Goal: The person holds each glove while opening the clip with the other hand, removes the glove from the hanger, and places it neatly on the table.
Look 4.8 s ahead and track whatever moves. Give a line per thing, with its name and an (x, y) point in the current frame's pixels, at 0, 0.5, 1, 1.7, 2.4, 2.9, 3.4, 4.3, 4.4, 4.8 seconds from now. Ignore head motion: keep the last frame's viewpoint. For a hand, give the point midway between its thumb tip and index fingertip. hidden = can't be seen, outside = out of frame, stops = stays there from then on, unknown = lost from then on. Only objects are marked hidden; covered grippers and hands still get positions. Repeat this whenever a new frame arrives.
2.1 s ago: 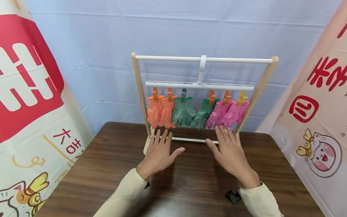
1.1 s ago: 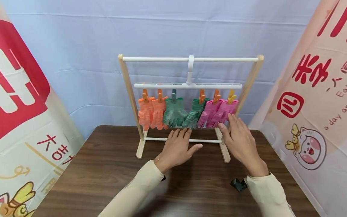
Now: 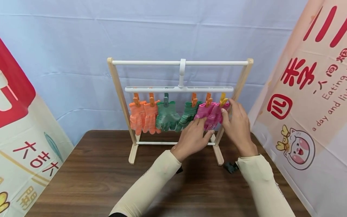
pink knit glove: (217, 114) (217, 114) (217, 114) (222, 122) (223, 126) (221, 130) (216, 132) (200, 136) (198, 137) (191, 138)
yellow clip: (223, 99) (223, 99) (224, 103) (226, 104) (226, 106) (226, 107) stops
left hand: (214, 124) (216, 120) (217, 117) (219, 116) (220, 116) (219, 118) (214, 121) (199, 126) (197, 126) (190, 127)

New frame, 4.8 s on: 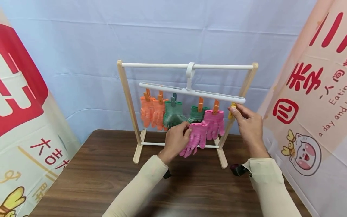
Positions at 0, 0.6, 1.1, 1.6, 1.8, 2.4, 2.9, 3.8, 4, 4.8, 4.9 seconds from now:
pink knit glove: (196, 138) (184, 140) (175, 142) (171, 145) (167, 147) (159, 149) (152, 153) (143, 159) (140, 161) (132, 164) (131, 164)
left hand: (195, 128) (184, 130) (175, 132) (170, 135) (166, 136) (158, 139) (151, 142) (143, 147) (139, 148) (132, 151) (131, 151)

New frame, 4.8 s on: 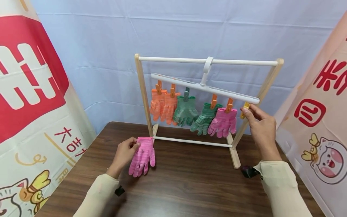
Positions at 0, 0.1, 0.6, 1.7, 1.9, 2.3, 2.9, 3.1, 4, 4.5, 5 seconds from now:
pink knit glove: (143, 156) (142, 155) (138, 156) (138, 150) (138, 150) (137, 151) (137, 152) (137, 152) (135, 154) stops
yellow clip: (245, 110) (245, 110) (245, 109) (245, 110) (245, 109) (245, 109) (246, 108) (246, 108) (249, 108) (253, 106) (259, 104)
left hand: (143, 143) (142, 143) (138, 143) (138, 137) (137, 137) (137, 138) (136, 138) (136, 138) (141, 138) (169, 133) (199, 132)
right hand: (250, 106) (250, 106) (249, 107) (249, 107) (249, 107) (248, 106) (250, 107) (249, 107) (251, 108) (252, 110) (254, 113)

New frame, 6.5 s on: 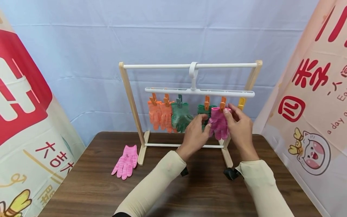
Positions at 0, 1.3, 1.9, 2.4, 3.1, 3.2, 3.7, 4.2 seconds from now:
pink knit glove: (219, 123) (217, 127) (213, 133) (199, 135) (174, 139) (171, 139) (159, 140) (151, 143)
left hand: (213, 120) (217, 117) (215, 122) (201, 125) (178, 127) (175, 127) (163, 128) (152, 131)
right hand: (230, 107) (225, 99) (226, 99) (225, 100) (225, 100) stops

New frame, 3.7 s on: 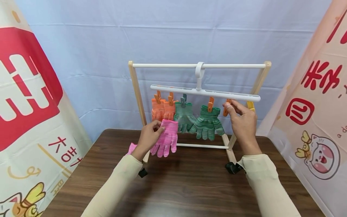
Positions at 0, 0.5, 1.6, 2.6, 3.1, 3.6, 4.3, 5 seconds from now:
pink knit glove: (166, 138) (157, 141) (137, 145) (121, 151) (117, 153) stops
left hand: (168, 127) (158, 130) (137, 134) (122, 138) (117, 141) (116, 142) (117, 142) (117, 145)
right hand: (231, 102) (231, 103) (231, 104) (232, 107) (231, 108) (231, 109) (229, 109) (229, 112)

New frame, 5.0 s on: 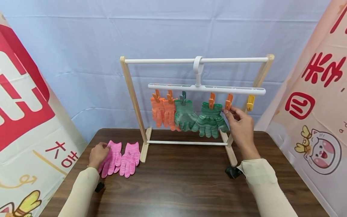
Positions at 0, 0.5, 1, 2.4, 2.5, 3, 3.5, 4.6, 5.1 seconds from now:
left hand: (113, 145) (112, 146) (117, 143) (188, 127) (191, 126) (198, 120) (202, 115) (204, 110) (205, 110)
right hand: (229, 109) (231, 110) (229, 109) (222, 104) (221, 104) (218, 103) (216, 101) stops

